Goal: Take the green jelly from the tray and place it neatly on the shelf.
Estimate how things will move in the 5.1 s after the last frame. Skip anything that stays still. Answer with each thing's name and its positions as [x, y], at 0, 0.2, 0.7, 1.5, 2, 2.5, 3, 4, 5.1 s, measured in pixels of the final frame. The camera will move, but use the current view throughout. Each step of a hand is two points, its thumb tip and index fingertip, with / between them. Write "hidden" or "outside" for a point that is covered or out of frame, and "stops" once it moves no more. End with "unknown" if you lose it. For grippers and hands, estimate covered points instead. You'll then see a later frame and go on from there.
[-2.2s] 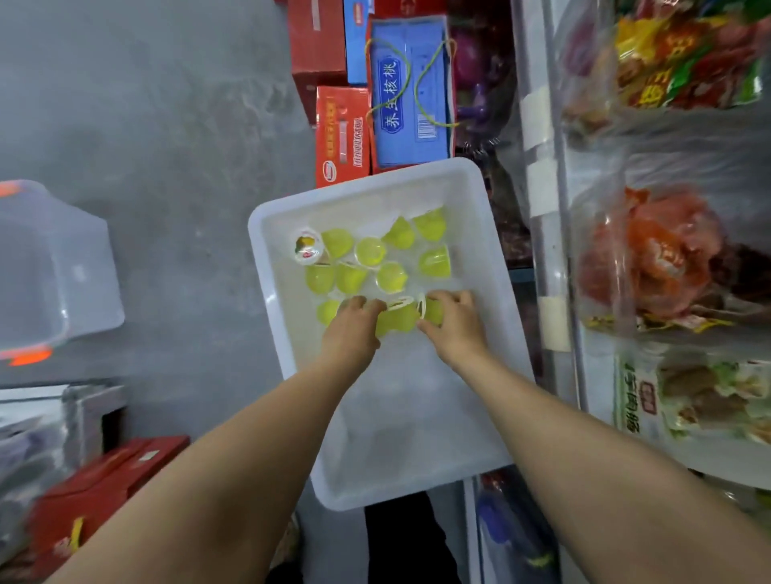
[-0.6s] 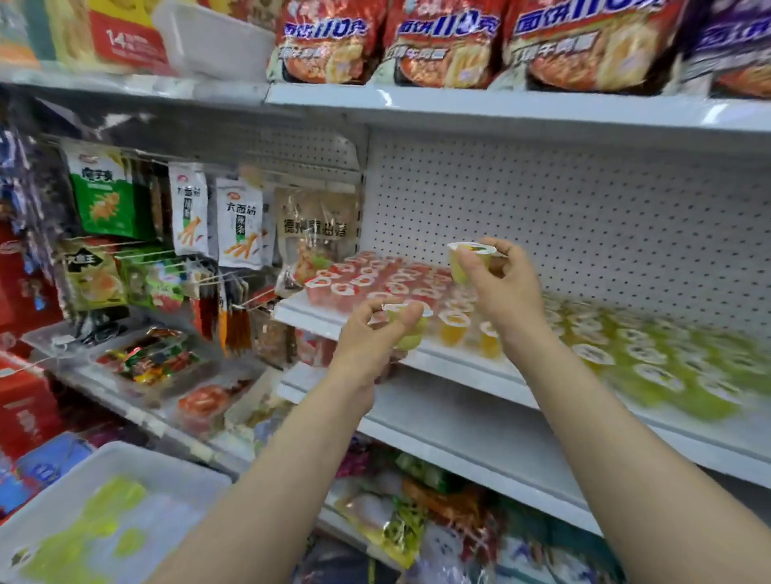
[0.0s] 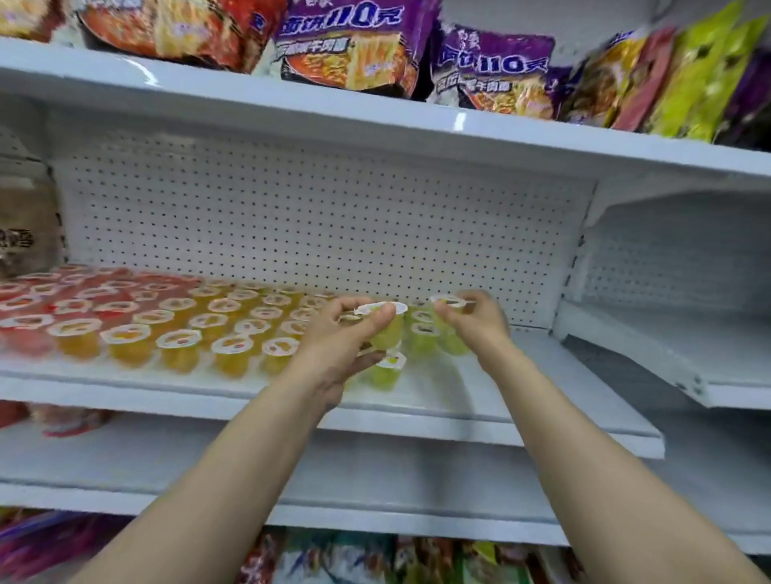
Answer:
green jelly cup: [451, 313] [433, 342] [437, 350] stops
green jelly cup: [382, 325] [388, 327] [420, 325] [471, 352] [465, 349] hidden hidden hidden hidden
left hand: [396, 311]/[379, 305] [403, 314]/[385, 307] [436, 306]/[408, 313] [445, 368]/[432, 340] [448, 364]/[430, 337] [235, 303]/[208, 274] outside outside outside
right hand: [429, 301]/[453, 296] [422, 342]/[438, 329] [440, 298]/[433, 300] [464, 350]/[472, 344] [459, 341]/[473, 339] [272, 295]/[280, 264] outside outside outside

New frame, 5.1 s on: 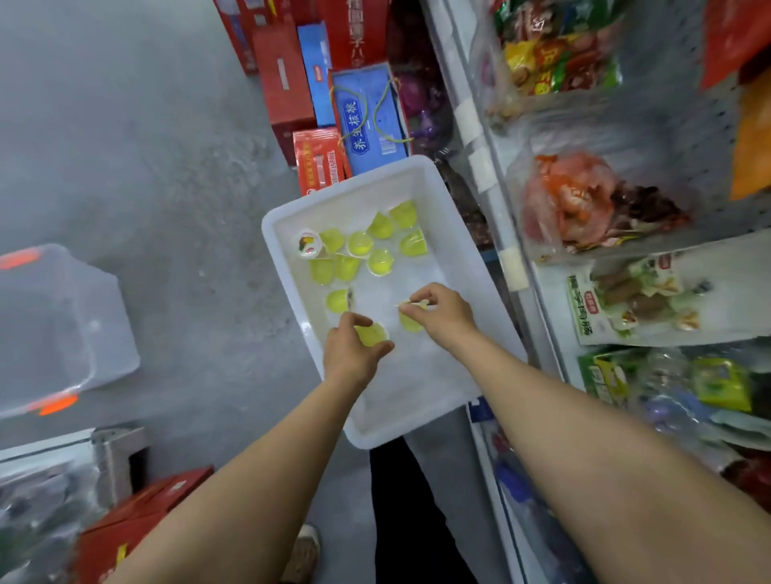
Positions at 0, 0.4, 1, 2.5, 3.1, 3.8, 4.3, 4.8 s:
green jelly cup: [412, 318] [480, 487] hidden hidden hidden hidden hidden hidden
green jelly cup: [371, 334] [391, 511] hidden hidden hidden hidden hidden hidden
left hand: [393, 341]/[369, 326] [402, 495]/[354, 497] unknown
right hand: [401, 304]/[413, 304] [476, 461]/[490, 458] unknown

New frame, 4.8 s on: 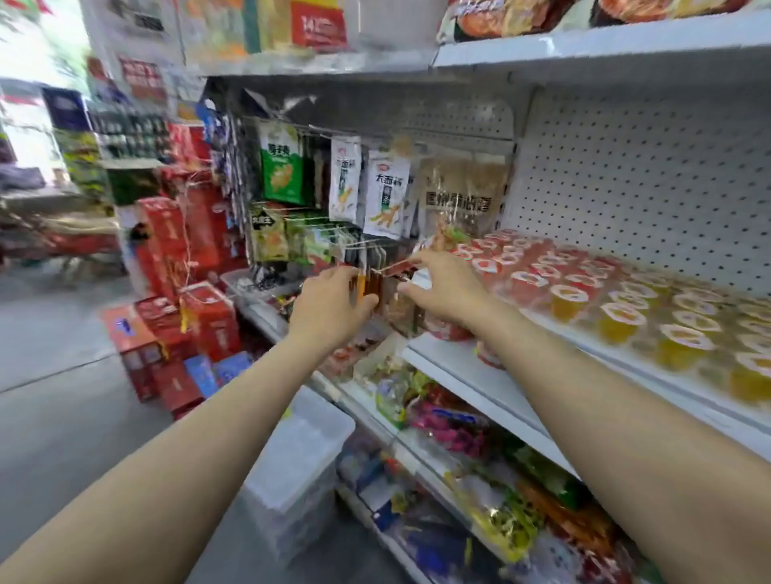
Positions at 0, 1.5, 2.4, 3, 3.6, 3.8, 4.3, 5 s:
green jelly cup: hidden [261, 431] [280, 405] [365, 367] outside outside outside outside
green jelly cup: hidden hidden [259, 436] [331, 401] outside outside outside outside
left hand: [378, 294]/[355, 271] [256, 446]/[241, 445] [267, 421]/[250, 426] [343, 406]/[325, 399] outside outside outside outside
right hand: [396, 285]/[407, 264] [258, 432]/[254, 426] [271, 400]/[275, 389] [354, 360]/[360, 348] outside outside outside outside

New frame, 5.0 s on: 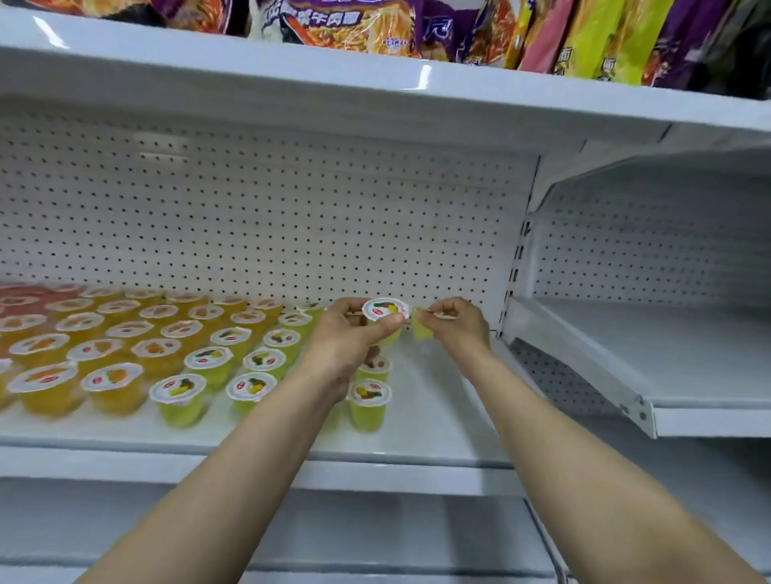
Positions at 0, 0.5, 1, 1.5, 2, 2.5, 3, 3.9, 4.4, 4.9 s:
green jelly cup: [385, 319] [385, 315] [406, 303] [438, 299] [456, 312] [450, 316] [429, 318] stops
left hand: [403, 317]/[381, 307] [393, 317]/[368, 308] [409, 306]/[386, 303] [433, 282]/[426, 296] [425, 331]/[416, 310] [427, 333]/[417, 311] [351, 273]/[335, 242] outside outside outside
right hand: [416, 310]/[430, 311] [404, 320]/[417, 321] [415, 300]/[425, 298] [436, 290]/[433, 289] [444, 306]/[452, 303] [442, 317]/[452, 310] [372, 264]/[378, 238] outside outside outside

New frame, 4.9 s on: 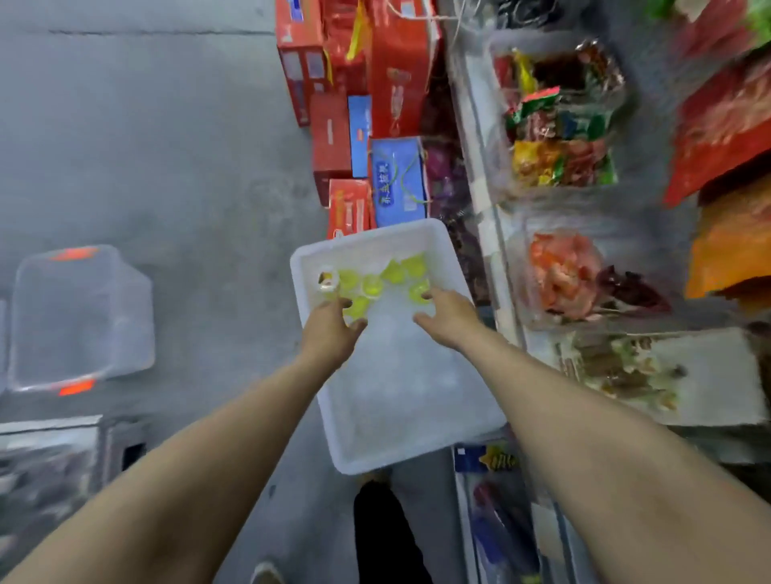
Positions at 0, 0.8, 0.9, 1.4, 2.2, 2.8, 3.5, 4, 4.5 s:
green jelly cup: [419, 293] [407, 330] [408, 335] [409, 408] hidden hidden hidden hidden hidden
green jelly cup: [357, 307] [373, 347] [371, 352] [357, 418] hidden hidden hidden hidden hidden
left hand: [364, 319]/[348, 303] [383, 347]/[370, 341] [384, 352]/[369, 347] [376, 414]/[360, 406] unknown
right hand: [413, 316]/[426, 296] [400, 338]/[405, 325] [401, 340]/[407, 329] [406, 407]/[427, 397] unknown

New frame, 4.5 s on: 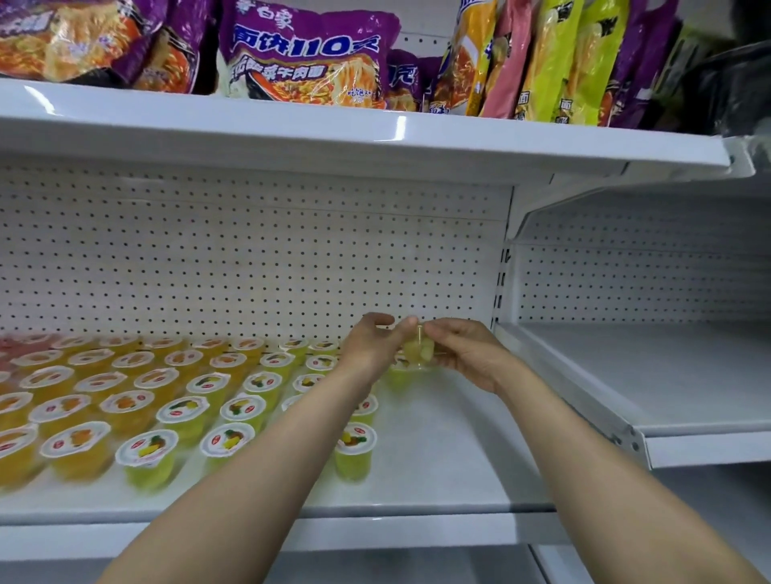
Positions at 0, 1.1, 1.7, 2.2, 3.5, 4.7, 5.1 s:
green jelly cup: [417, 347] [442, 368] [435, 367] hidden hidden hidden hidden
left hand: [413, 315]/[395, 318] [412, 384]/[398, 364] [386, 369]/[374, 333] outside unknown
right hand: [424, 327]/[416, 331] [439, 366]/[450, 359] [411, 343]/[427, 322] [17, 363]/[59, 325] outside outside outside

